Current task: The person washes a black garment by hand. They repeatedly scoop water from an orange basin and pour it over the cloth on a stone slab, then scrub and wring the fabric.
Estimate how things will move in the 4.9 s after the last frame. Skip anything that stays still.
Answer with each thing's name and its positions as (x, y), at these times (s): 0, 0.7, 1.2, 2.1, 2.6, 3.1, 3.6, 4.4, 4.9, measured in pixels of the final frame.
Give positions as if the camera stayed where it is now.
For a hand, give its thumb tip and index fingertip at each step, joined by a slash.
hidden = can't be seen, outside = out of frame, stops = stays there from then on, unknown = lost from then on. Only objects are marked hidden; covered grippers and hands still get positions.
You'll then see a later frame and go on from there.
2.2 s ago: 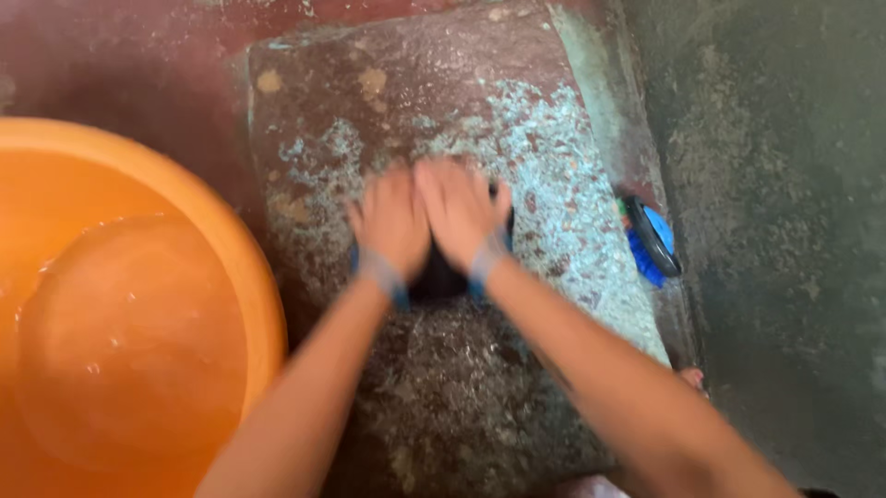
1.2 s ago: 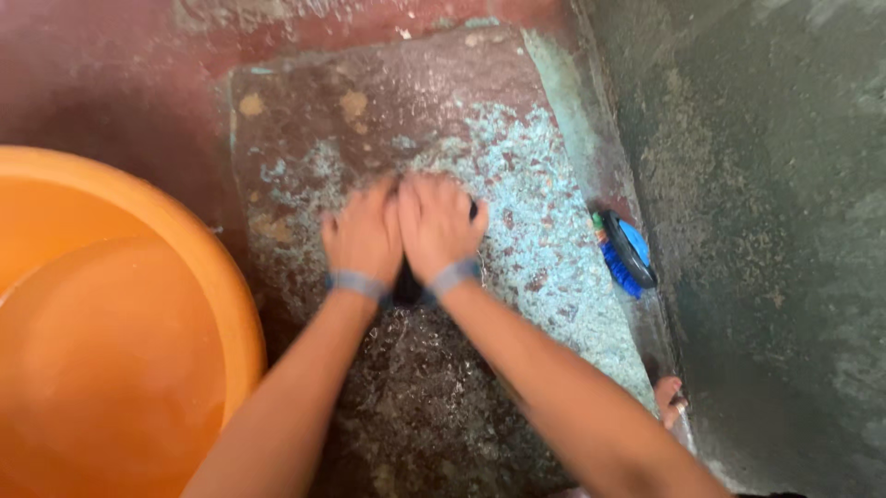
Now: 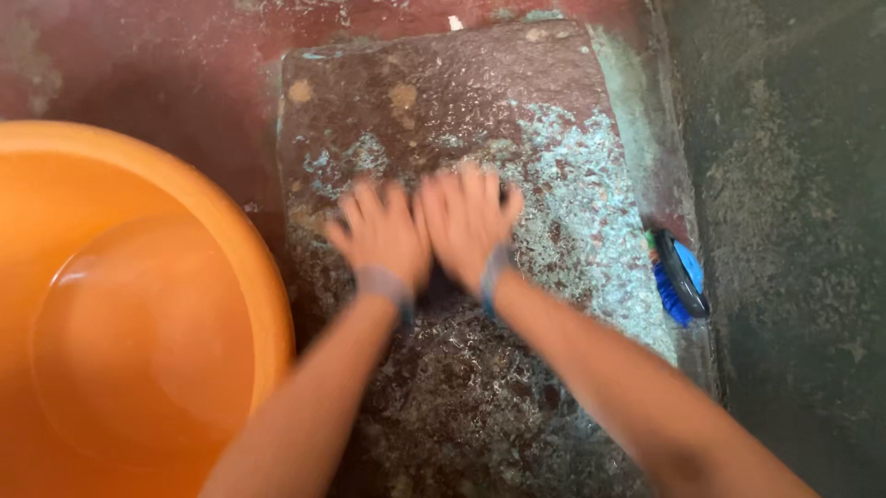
black garment with red lettering: (435, 263) (432, 267) (436, 270) (435, 248) (440, 258) (480, 323) (544, 57) (421, 260) (424, 243)
left hand: (413, 216)/(392, 203) (438, 219)/(411, 176) (428, 237)/(417, 237) (423, 195)/(416, 209) (445, 244)/(406, 209) (439, 327)/(459, 267) (351, 88)/(378, 55) (122, 271)/(191, 268) (70, 246)/(112, 233)
right hand: (430, 204)/(439, 184) (404, 208)/(424, 168) (416, 234)/(425, 230) (423, 176)/(430, 208) (442, 238)/(428, 219) (499, 381)/(485, 338) (609, 153)/(793, 62) (449, 247)/(446, 220) (425, 237)/(434, 183)

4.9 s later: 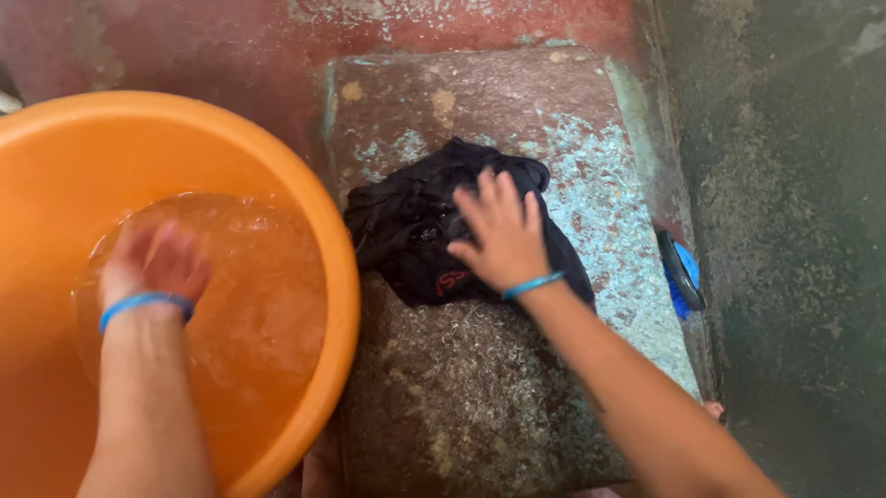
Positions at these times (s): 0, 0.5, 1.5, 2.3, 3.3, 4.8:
black garment with red lettering: (454, 232) (469, 234) (471, 256) (486, 331) (499, 350) (480, 292)
left hand: (122, 221)/(156, 213) (453, 179)/(438, 157) (454, 201)/(434, 192) (483, 324)/(464, 289) (500, 342)/(484, 319) (477, 244)/(469, 247)
right hand: (456, 228)/(467, 179) (464, 219)/(487, 172) (469, 202)/(478, 179) (474, 322)/(487, 275) (489, 340)/(495, 310) (483, 303)/(492, 258)

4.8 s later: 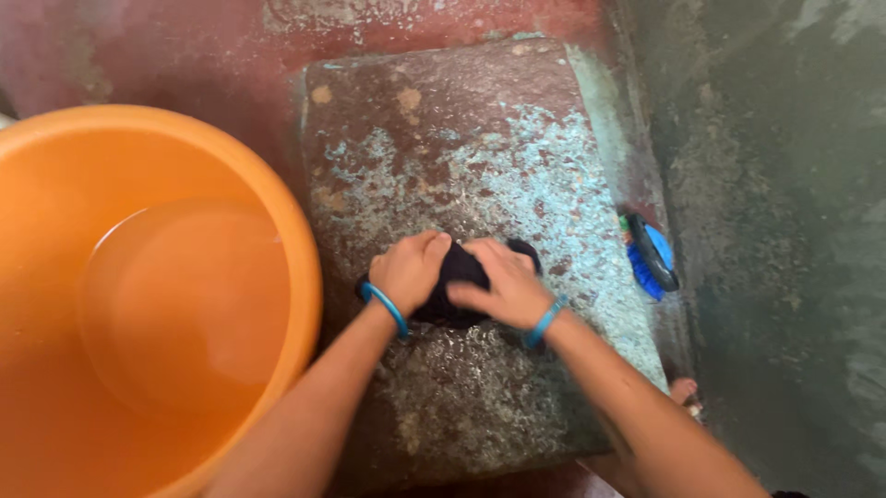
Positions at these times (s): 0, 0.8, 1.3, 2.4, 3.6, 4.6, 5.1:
black garment with red lettering: (451, 284) (415, 263) (457, 231) (442, 238) (452, 301) stops
left hand: (446, 237)/(441, 241) (143, 291)/(163, 283) (246, 165)/(318, 160) (446, 186)/(428, 175) (442, 294)/(437, 280) (452, 298)/(444, 264) (450, 279)/(450, 247)
right hand: (452, 294)/(461, 250) (425, 268)/(429, 255) (576, 202)/(543, 188) (461, 204)/(484, 161) (443, 287)/(449, 268) (444, 301)/(443, 260) (452, 271)/(459, 240)

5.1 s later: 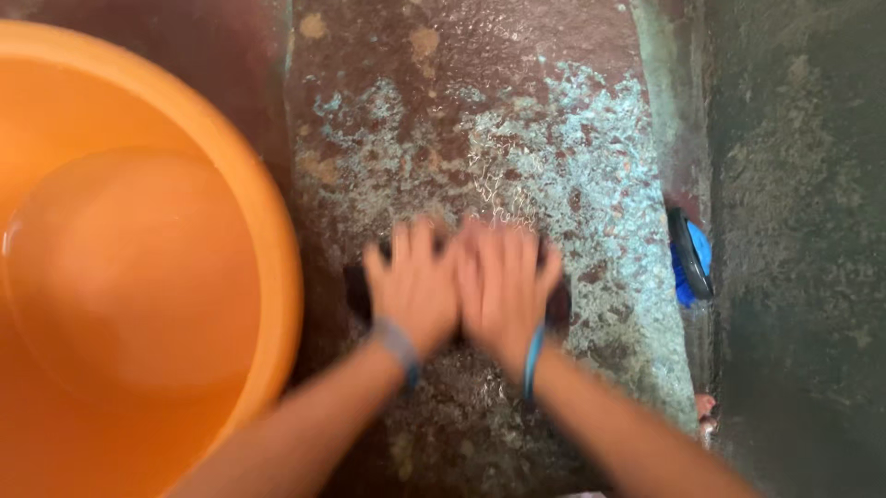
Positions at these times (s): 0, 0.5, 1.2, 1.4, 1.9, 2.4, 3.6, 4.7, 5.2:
black garment with red lettering: (457, 297) (456, 262) (443, 255) (444, 259) (441, 255) (442, 251) (579, 143) (467, 232) (468, 254)
left hand: (461, 270)/(463, 231) (456, 216)/(443, 185) (441, 244)/(434, 245) (442, 228)/(434, 236) (436, 207)/(432, 223) (437, 197)/(429, 223) (453, 79)/(447, 70) (187, 131)/(251, 131) (321, 202)/(366, 225)
right hand: (465, 264)/(475, 225) (465, 214)/(484, 189) (448, 239)/(451, 240) (447, 220)/(456, 237) (439, 197)/(449, 224) (437, 187)/(444, 215) (652, 169)/(699, 147) (463, 236)/(467, 224) (430, 236)/(437, 183)

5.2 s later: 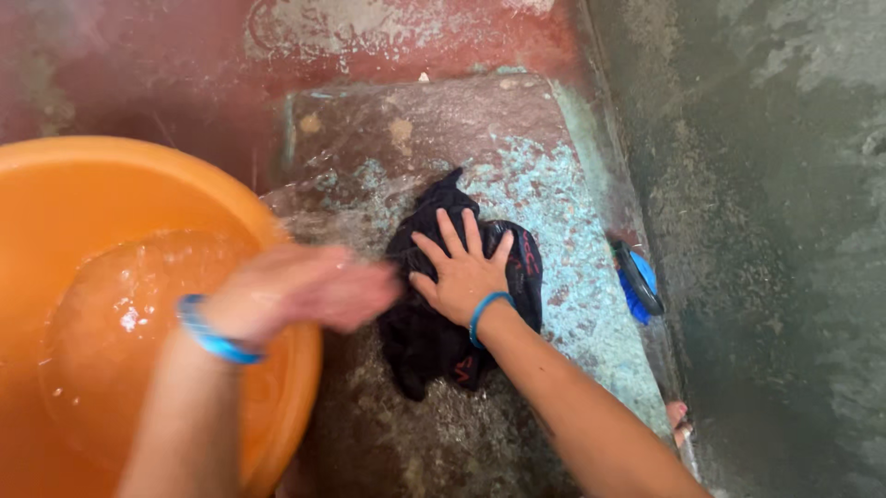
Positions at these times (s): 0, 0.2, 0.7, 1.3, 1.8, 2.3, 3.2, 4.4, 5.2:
black garment with red lettering: (450, 297) (451, 292) (458, 343) (454, 300) (442, 282) (445, 276) (445, 330) (429, 299) (448, 312)
left hand: (323, 259)/(360, 278) (434, 281)/(422, 240) (451, 278)/(426, 245) (436, 243)/(417, 225) (428, 252)/(413, 235) (431, 236)/(416, 221) (445, 366)/(437, 332) (420, 263)/(413, 272) (418, 277)/(425, 270)
right hand: (415, 285)/(416, 239) (438, 288)/(438, 251) (464, 265)/(467, 267) (453, 228)/(464, 219) (445, 236)/(454, 220) (446, 216)/(456, 200) (441, 360)/(442, 321) (426, 244)/(434, 283) (492, 310)/(487, 271)

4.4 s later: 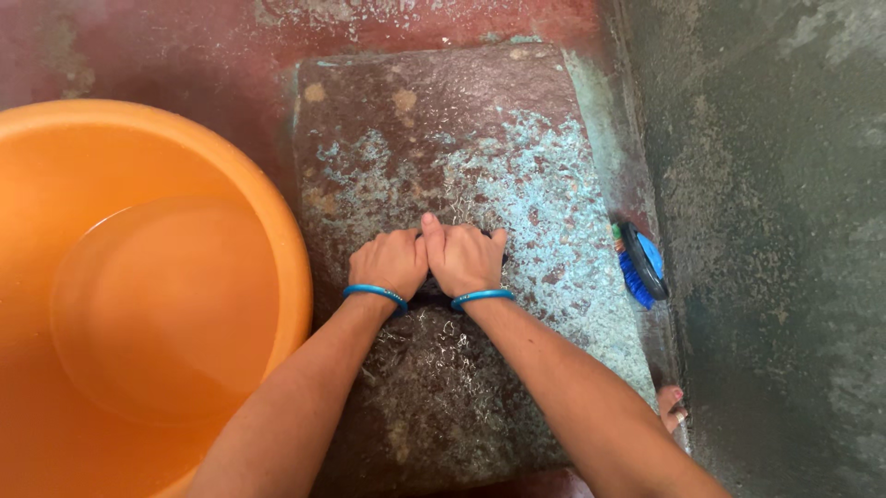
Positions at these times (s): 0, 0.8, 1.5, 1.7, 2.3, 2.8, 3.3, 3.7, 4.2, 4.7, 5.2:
black garment with red lettering: (431, 274) (448, 286) (422, 269) (420, 281) (424, 280) (419, 281) (423, 285) (414, 293) (424, 314) (425, 310) (424, 302)
left hand: (422, 237)/(416, 247) (418, 251)/(426, 244) (239, 170)/(254, 162) (166, 231)/(188, 224) (273, 208)/(324, 208) (199, 207)/(240, 233) (384, 237)/(365, 201) (432, 199)/(418, 176) (435, 209)/(419, 185) (422, 205)/(410, 189) (425, 215)/(409, 188)
right hand: (428, 219)/(436, 258) (492, 287)/(489, 248) (431, 416)/(413, 391) (401, 269)/(397, 227) (415, 254)/(403, 220) (415, 249)/(404, 221) (446, 210)/(445, 198) (441, 198)/(442, 190) (447, 205)/(453, 182) (427, 205)/(436, 177) (429, 201)/(449, 168)

